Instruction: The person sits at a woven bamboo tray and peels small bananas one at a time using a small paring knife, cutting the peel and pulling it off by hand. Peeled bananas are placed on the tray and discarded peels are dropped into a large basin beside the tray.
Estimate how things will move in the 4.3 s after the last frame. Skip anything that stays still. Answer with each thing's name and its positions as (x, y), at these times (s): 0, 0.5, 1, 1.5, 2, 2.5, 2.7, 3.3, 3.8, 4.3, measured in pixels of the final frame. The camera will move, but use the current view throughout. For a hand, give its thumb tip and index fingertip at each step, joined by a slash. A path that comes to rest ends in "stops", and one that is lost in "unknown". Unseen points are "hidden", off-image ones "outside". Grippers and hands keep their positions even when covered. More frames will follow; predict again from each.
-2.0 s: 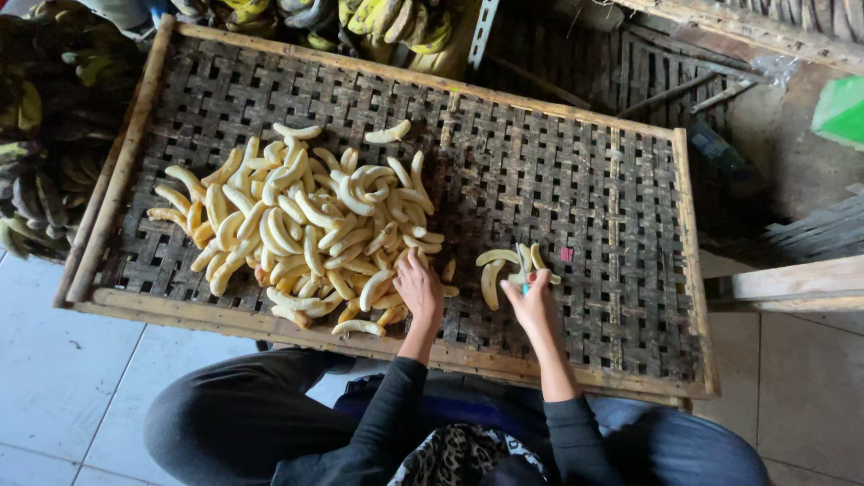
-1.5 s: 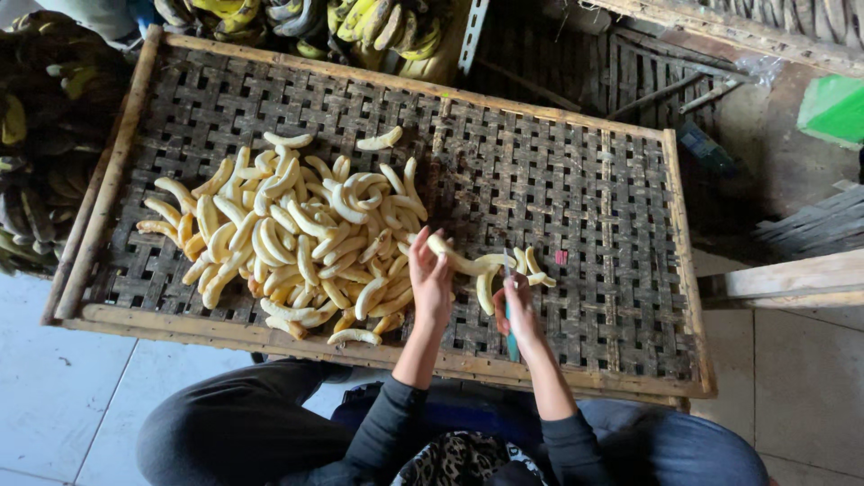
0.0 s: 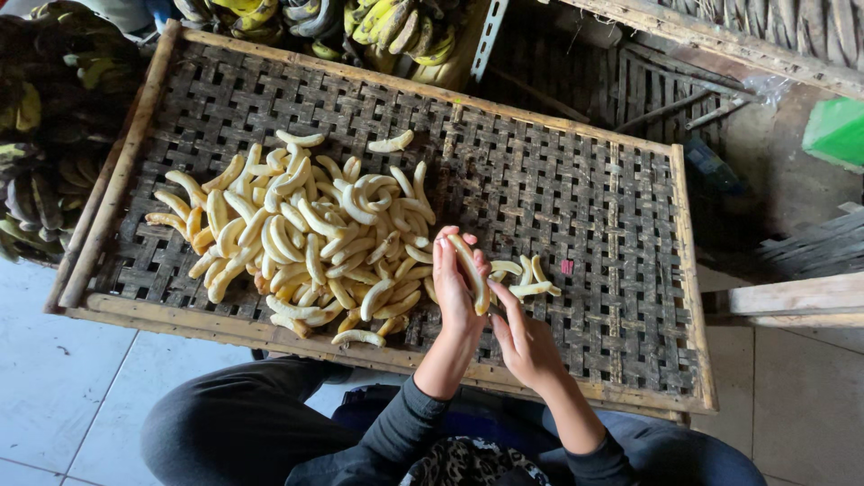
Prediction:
paring knife with teal handle: (494, 306) (523, 292) (547, 281) (566, 272) (512, 275) (510, 302) (504, 313) (491, 322) (485, 327) (493, 310)
peeled banana: (471, 273) (482, 284) (505, 299) (493, 296) (493, 296) hidden hidden hidden hidden hidden
peeled banana: hidden hidden hidden hidden (418, 247) (479, 269) (475, 281) (473, 281) (473, 283) (478, 289)
left hand: (441, 240)/(454, 231) (462, 248)/(476, 244) (500, 262)/(516, 255) (445, 265)/(451, 242) (444, 265)/(439, 245) (448, 235)/(464, 219) (423, 243)/(460, 224) (447, 250)/(468, 232) (453, 250)/(468, 247) (460, 255)/(470, 254)
right hand: (495, 318)/(496, 281) (495, 301)/(493, 268) (522, 289)/(516, 264) (575, 275)/(588, 243) (514, 284)/(521, 262) (515, 293)/(500, 281) (507, 320)/(501, 293) (495, 339)/(490, 306) (494, 340)/(494, 306) (495, 320)/(493, 285)

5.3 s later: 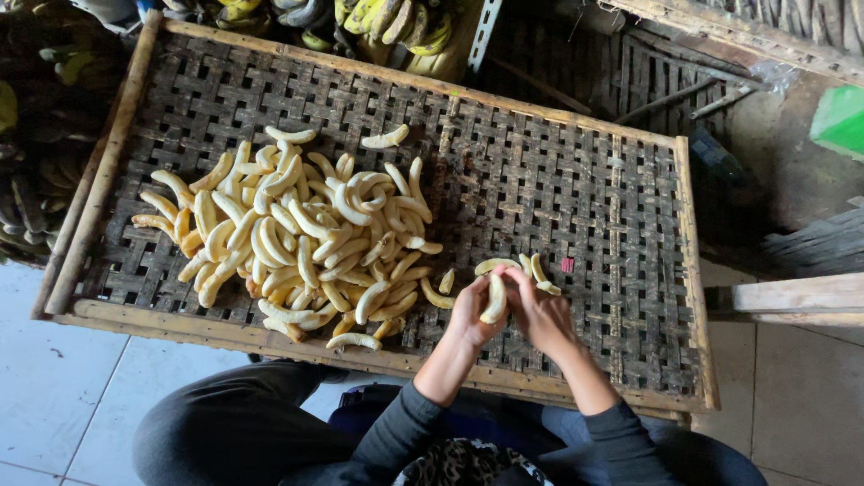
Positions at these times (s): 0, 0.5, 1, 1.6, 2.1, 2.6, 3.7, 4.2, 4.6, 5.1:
paring knife with teal handle: (534, 283) (548, 274) (513, 289) (480, 289) (500, 296) (516, 313) (495, 313) (517, 286) (529, 271) (549, 271)
peeled banana: (495, 298) (476, 311) (476, 311) hidden hidden hidden hidden hidden hidden hidden
short peeled banana piece: (447, 282) (431, 265) (412, 244) (237, 128) stops
peeled banana: (435, 296) (435, 296) (435, 296) (443, 301) (449, 295) (483, 263) (479, 295) (492, 305) hidden hidden
left hand: (489, 271)/(505, 263) (462, 278)/(447, 262) (421, 240)/(420, 243) (445, 322)/(450, 288) (450, 304)/(449, 286) (459, 251)/(471, 240) (452, 261)/(472, 268) (480, 273)/(500, 272) (508, 261)/(489, 235) (414, 254)/(408, 226)
right hand: (518, 289)/(513, 265) (552, 285)/(567, 258) (507, 293)/(517, 270) (481, 302)/(492, 283) (496, 303)/(507, 285) (525, 305)/(504, 294) (495, 324)/(494, 292) (510, 305)/(505, 279) (549, 283)/(545, 255) (552, 281)/(559, 261)

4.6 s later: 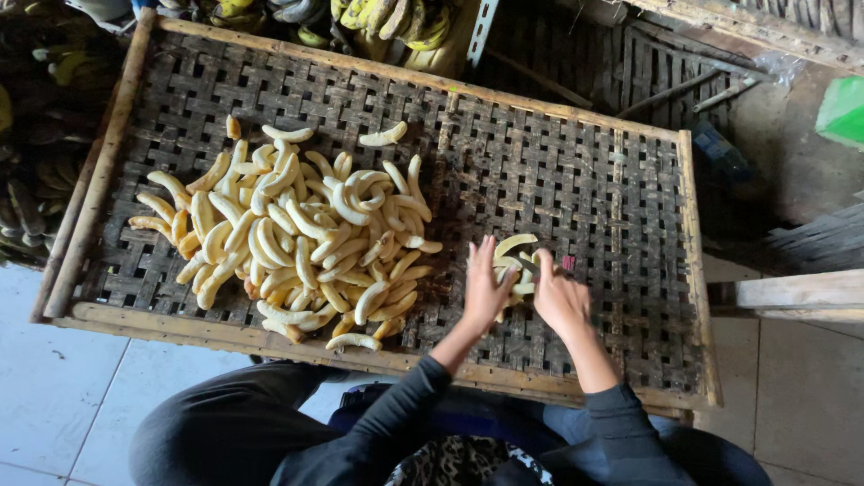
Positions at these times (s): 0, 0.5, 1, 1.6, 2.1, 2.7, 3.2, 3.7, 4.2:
paring knife with teal handle: (531, 267) (550, 267) (535, 268) (482, 333) (489, 321) hidden hidden (536, 264) (543, 263)
peeled banana: hidden hidden (467, 255) (457, 279) (466, 291) (476, 301) (481, 300) hidden hidden
left hand: (509, 258)/(490, 232) (415, 251)/(408, 223) (450, 245)/(455, 223) (424, 247)/(442, 243) (430, 255)/(449, 257) (448, 254)/(463, 261) (471, 266)/(483, 266) (496, 251)/(483, 233) (436, 245)/(433, 228)
right hand: (551, 279)/(547, 251) (553, 277)/(560, 257) (540, 279)/(533, 266) (489, 348)/(488, 315) (488, 333)/(489, 299) (494, 315)/(491, 283) (496, 300)/(493, 272) (550, 270)/(550, 251) (546, 275)/(555, 258)

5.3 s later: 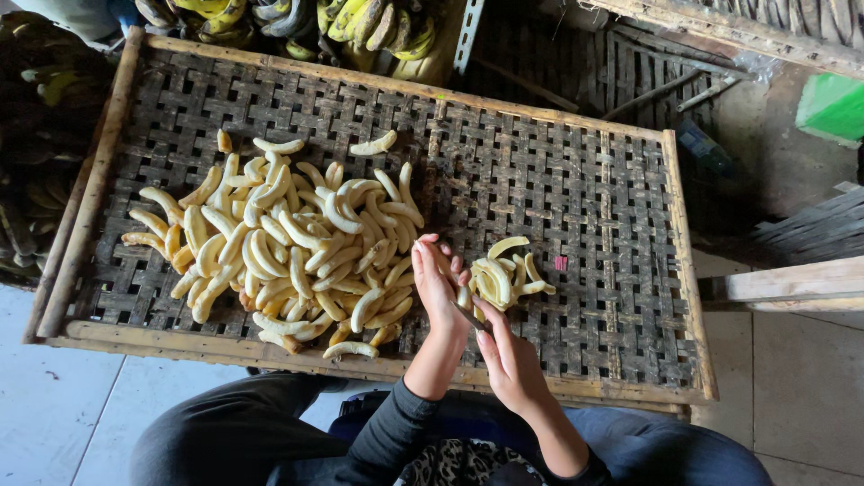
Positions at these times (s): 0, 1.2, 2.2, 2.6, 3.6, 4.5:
paring knife with teal handle: (475, 320) (488, 314) (512, 285) (519, 277) (518, 279) (471, 324)
peeled banana: (451, 277) (468, 300) (473, 300) (495, 290) hidden hidden
peeled banana: (339, 217) (339, 217) (339, 217) (339, 217) hidden (431, 273)
left hand: (419, 244)/(431, 239) (446, 257)/(459, 264) (464, 266)/(478, 267) (486, 261)/(502, 256) (346, 213)/(347, 195) (394, 254)/(413, 248)
right hand: (482, 333)/(481, 299) (492, 325)/(485, 289) (489, 303)/(487, 276) (526, 283)/(524, 261) (521, 287)/(533, 264) (475, 336)/(474, 297)

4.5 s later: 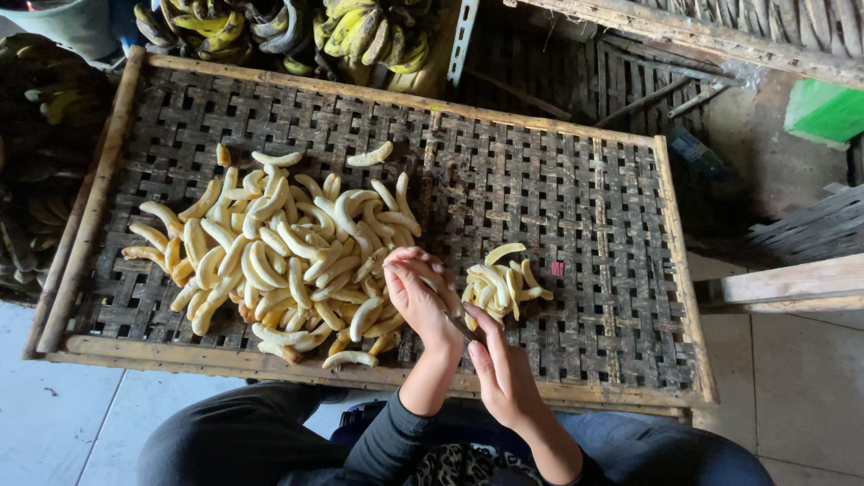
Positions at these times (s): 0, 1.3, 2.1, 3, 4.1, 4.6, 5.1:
paring knife with teal handle: (470, 331) hidden (542, 273) (441, 316) hidden hidden (547, 278)
peeled banana: (429, 281) (478, 308) (487, 291) hidden hidden hidden hidden
peeled banana: (346, 212) (346, 212) hidden (414, 268) (466, 292) (490, 295) (449, 314)
left hand: (392, 263)/(411, 257) (457, 269)/(474, 272) (355, 194)/(330, 164) (376, 240)/(397, 232) (442, 253)/(460, 259) (473, 263)/(492, 256) (424, 226)/(425, 195)
right hand: (475, 343)/(473, 304) (491, 300)/(487, 274) (545, 283)/(557, 260) (448, 328)/(445, 294) (481, 299)/(481, 268) (505, 288)/(506, 264) (554, 291)/(561, 267)

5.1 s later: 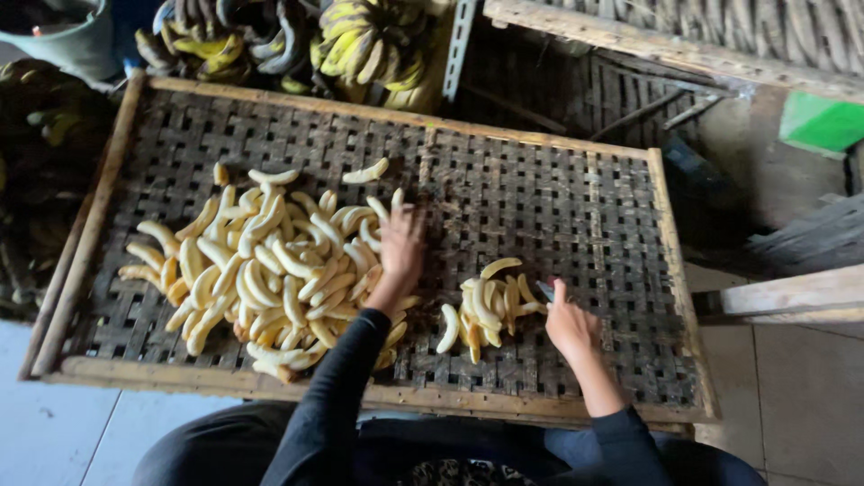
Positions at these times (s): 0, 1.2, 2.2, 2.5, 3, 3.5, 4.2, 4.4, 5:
paring knife with teal handle: (547, 290) (471, 333) hidden hidden hidden (535, 294) (505, 290) (517, 282) (464, 321)
peeled banana: hidden (444, 285) (469, 316) (479, 319) (464, 325) (450, 331) stops
peeled banana: hidden hidden hidden hidden hidden hidden (418, 193) (444, 212) (438, 262)
left hand: (422, 240)/(423, 209) (402, 258)/(420, 249) (443, 274)/(457, 282) (458, 282)/(470, 285) (466, 279)/(464, 257) (395, 194)/(367, 201) (417, 201)/(409, 187) (437, 218)/(427, 190) (410, 242)/(422, 223)
right hand: (554, 304)/(561, 279) (481, 344)/(478, 308) (484, 318)/(481, 291) (490, 310)/(490, 288) (550, 293)/(552, 273) (541, 305)/(549, 290) (510, 301)/(515, 283) (518, 297)/(519, 278) (476, 332)/(468, 298)

